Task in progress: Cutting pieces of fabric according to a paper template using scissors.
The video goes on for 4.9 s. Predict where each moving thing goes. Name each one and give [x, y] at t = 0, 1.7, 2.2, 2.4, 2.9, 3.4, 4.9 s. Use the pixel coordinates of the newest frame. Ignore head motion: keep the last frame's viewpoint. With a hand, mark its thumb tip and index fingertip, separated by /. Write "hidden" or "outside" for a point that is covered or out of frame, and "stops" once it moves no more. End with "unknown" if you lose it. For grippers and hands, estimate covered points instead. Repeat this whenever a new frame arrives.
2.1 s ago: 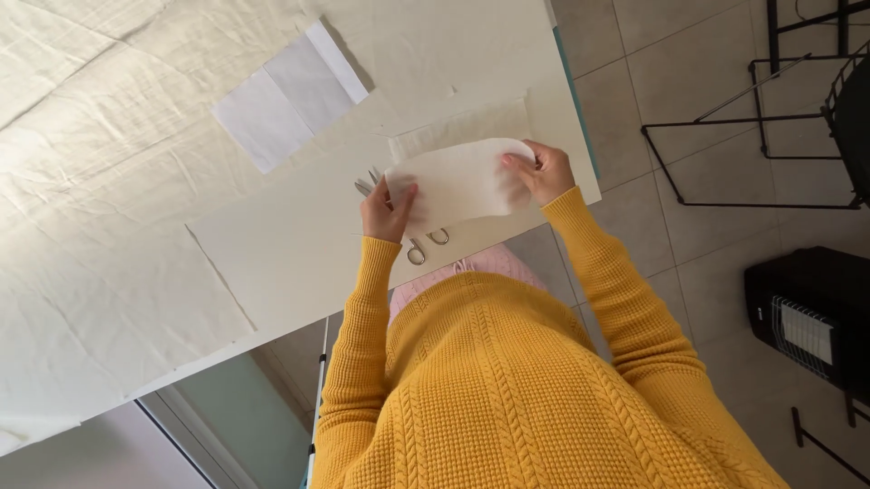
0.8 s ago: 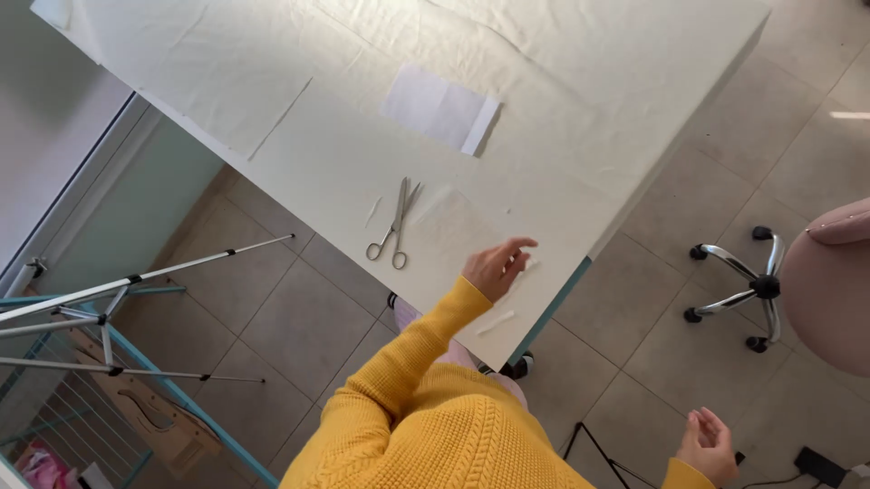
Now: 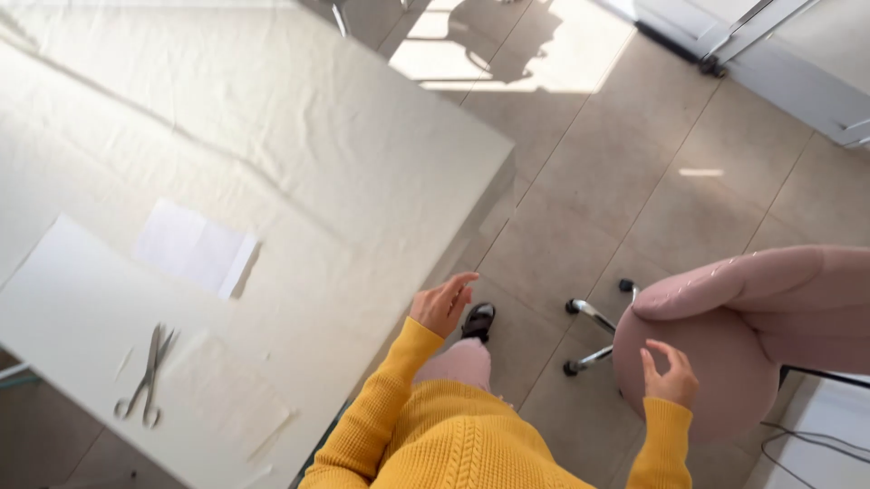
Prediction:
left hand: [468, 288]/[473, 274] outside unknown
right hand: [641, 350]/[648, 343] outside outside outside outside outside outside

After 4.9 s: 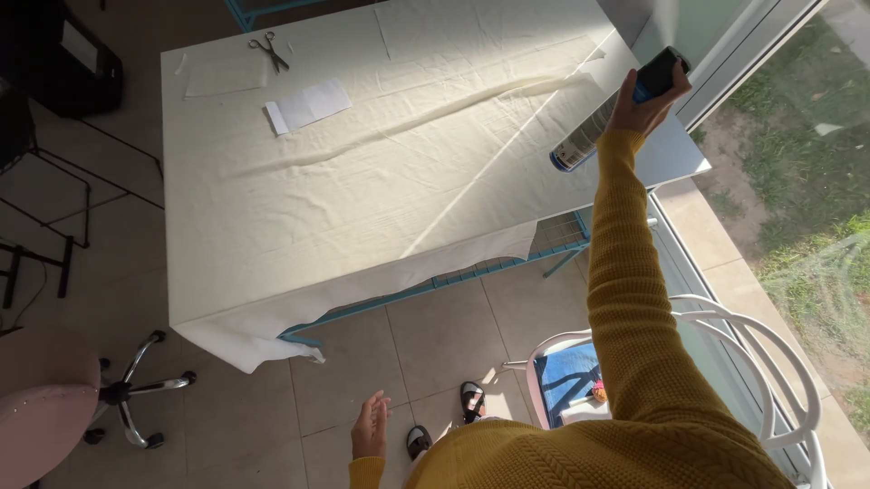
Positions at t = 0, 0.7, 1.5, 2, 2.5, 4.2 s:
spray can with black cap: [614, 111] [581, 148] [591, 21] outside [695, 38] hidden
left hand: [382, 401]/[381, 390] [400, 403]/[399, 393] [288, 395]/[288, 383] [320, 325]/[319, 316] [334, 327]/[334, 319] unknown
right hand: [630, 71]/[677, 65] [569, 125]/[613, 96] outside outside outside [444, 320]/[465, 320]

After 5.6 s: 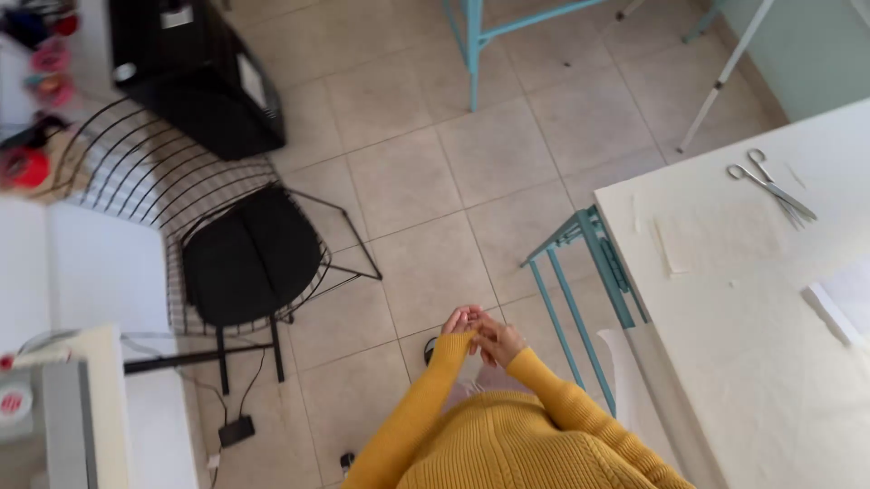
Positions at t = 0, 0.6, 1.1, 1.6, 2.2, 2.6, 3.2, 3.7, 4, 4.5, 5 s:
metal scissors: [771, 187] [771, 187] [771, 187] [771, 187] [786, 208] [747, 217] [780, 222] outside outside outside outside
left hand: [470, 314]/[481, 309] [473, 172]/[472, 177] [579, 71]/[569, 80] outside outside outside outside outside outside outside outside
right hand: [477, 339]/[474, 337] [643, 136]/[642, 141] [771, 145]/[766, 155] [824, 297]/[827, 309] [788, 187]/[782, 205] [747, 197]/[742, 212] [784, 205]/[776, 221] outside outside outside outside

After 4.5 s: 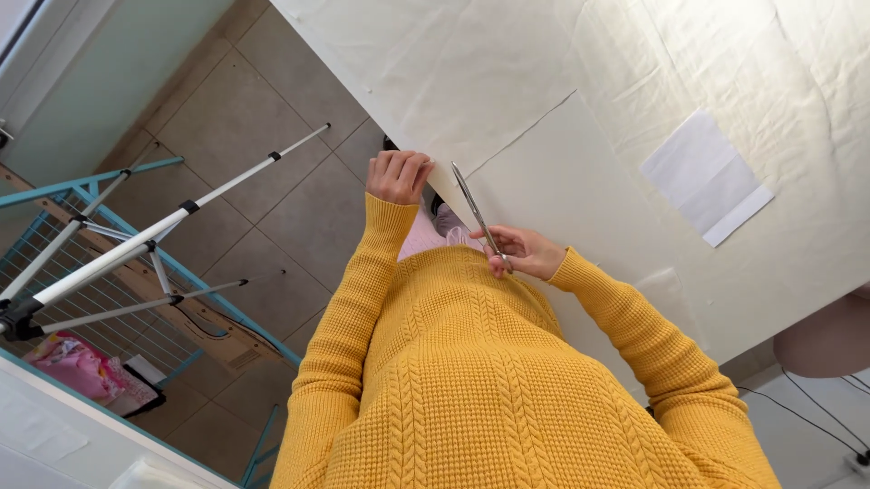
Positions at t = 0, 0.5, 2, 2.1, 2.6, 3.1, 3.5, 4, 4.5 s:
metal scissors: [480, 220] [474, 206] [452, 178] [452, 179] [442, 165] [429, 153] [421, 141] [410, 124] [405, 117]
left hand: [430, 163]/[422, 160] [426, 162]/[421, 161] [424, 161]/[417, 163] [424, 162]/[417, 163] [424, 164]/[416, 164] [424, 167]/[414, 167] [424, 170]/[414, 167] [424, 170]/[413, 167] [386, 132]/[378, 127]
right hand: [490, 257]/[475, 236] [474, 235]/[486, 239] [447, 212]/[469, 214] [447, 212]/[468, 213] [436, 200]/[458, 201] [424, 186]/[453, 190] [416, 175]/[441, 180] [407, 160]/[431, 165] [405, 156]/[425, 159]

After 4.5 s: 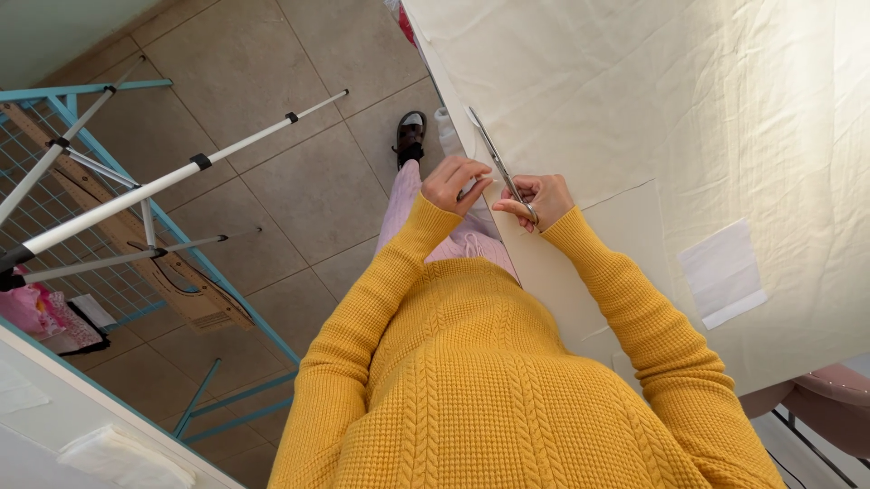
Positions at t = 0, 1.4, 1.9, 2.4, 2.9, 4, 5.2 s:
metal scissors: [502, 166] [485, 132] [476, 113] [467, 96] [459, 77] [690, 324] [679, 417]
thin cream fabric strip: hidden [462, 146] [465, 135] [462, 121] [457, 112] [532, 211] [576, 338]
left hand: [484, 179]/[480, 174] [466, 131]/[462, 123] [466, 131]/[461, 124] [468, 135]/[461, 123] [467, 132]/[460, 120] [548, 223]/[546, 220] [717, 282]/[760, 270]
right hand: [494, 204]/[509, 210] [478, 174]/[496, 181] [471, 156]/[486, 165] [462, 140]/[478, 148] [452, 122]/[476, 134] [646, 310]/[641, 318] [647, 422]/[671, 417]

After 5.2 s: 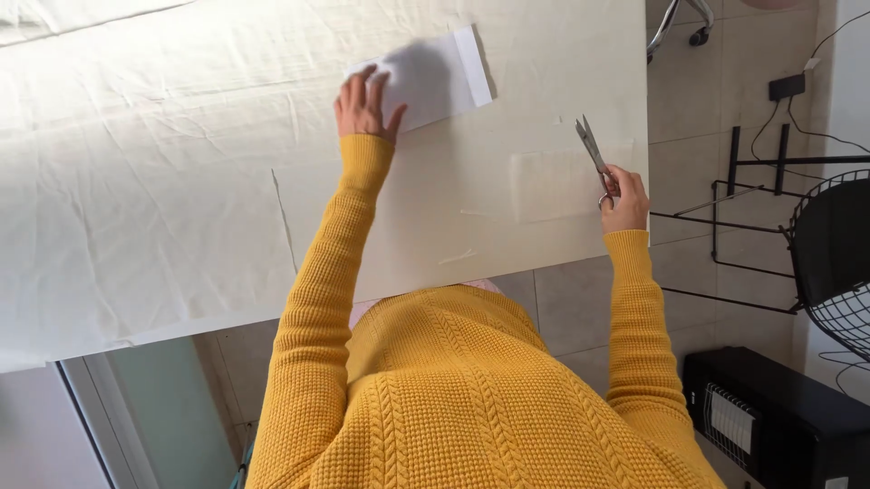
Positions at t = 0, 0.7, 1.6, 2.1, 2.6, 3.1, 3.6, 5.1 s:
metal scissors: [600, 164] [569, 152] [503, 189] [503, 189] [503, 189] [503, 189] [503, 189] [586, 158]
white paper template: [424, 82] [435, 87] [254, 229] [263, 230] [268, 231] [267, 231] [266, 230] [245, 237]
left hand: [410, 112]/[391, 76] [394, 82]/[390, 80] [214, 313]/[201, 306] [274, 314]/[256, 299] [290, 310]/[268, 296] [295, 310]/[272, 296] [294, 309]/[272, 295] [276, 214]/[266, 184]
right hand: [607, 195]/[604, 168] [538, 148]/[561, 114] [254, 193]/[261, 192] [252, 195]/[265, 196] [255, 194]/[268, 194] [256, 195]/[267, 195] [255, 197]/[265, 196] [592, 167]/[605, 155]

